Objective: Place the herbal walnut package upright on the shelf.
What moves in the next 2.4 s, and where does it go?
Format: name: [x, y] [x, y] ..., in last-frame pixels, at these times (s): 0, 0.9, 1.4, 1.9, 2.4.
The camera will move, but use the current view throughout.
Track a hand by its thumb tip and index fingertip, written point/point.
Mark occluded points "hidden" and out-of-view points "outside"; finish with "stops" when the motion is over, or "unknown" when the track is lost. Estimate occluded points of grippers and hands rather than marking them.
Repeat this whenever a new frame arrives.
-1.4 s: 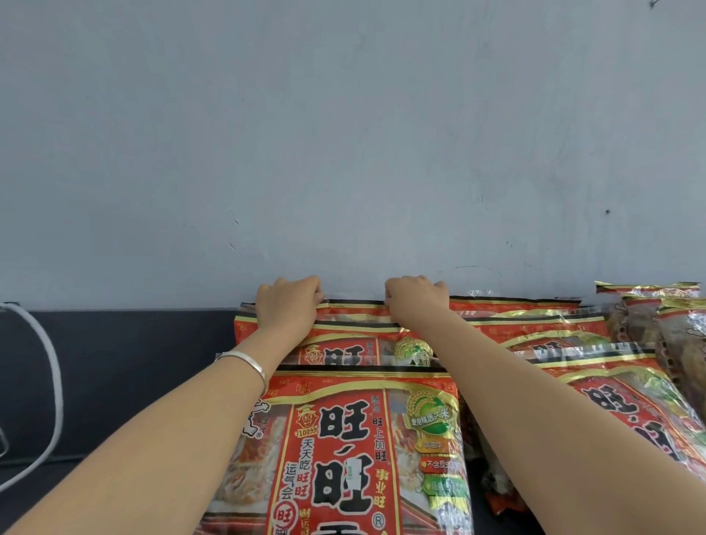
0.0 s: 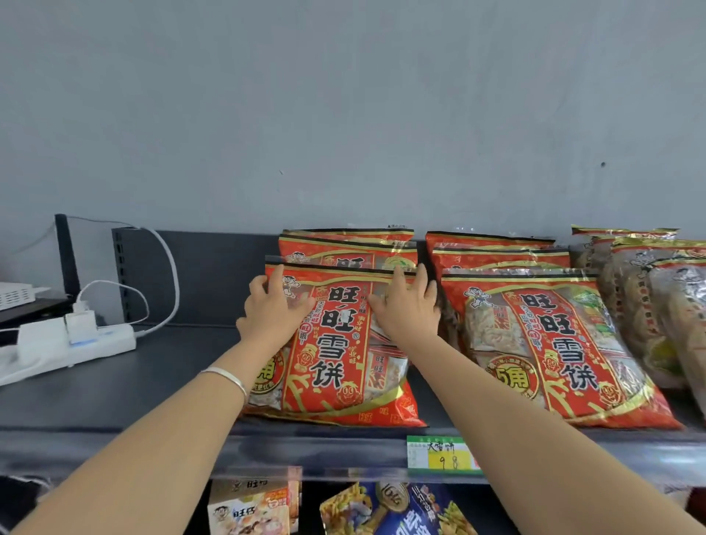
red Want Want rice cracker bag: [334, 344] [352, 344] [343, 342] [333, 344] [333, 344]
red Want Want rice cracker bag: [548, 346] [548, 346] [548, 346] [540, 347] [508, 344]
left hand: [314, 295]/[281, 265] [312, 308]/[286, 309] [384, 364]/[384, 316] [476, 378]/[471, 331] [551, 390]/[486, 331]
right hand: [369, 291]/[397, 264] [380, 301]/[415, 300] [387, 334]/[402, 296] [474, 345]/[493, 308] [592, 355]/[630, 347]

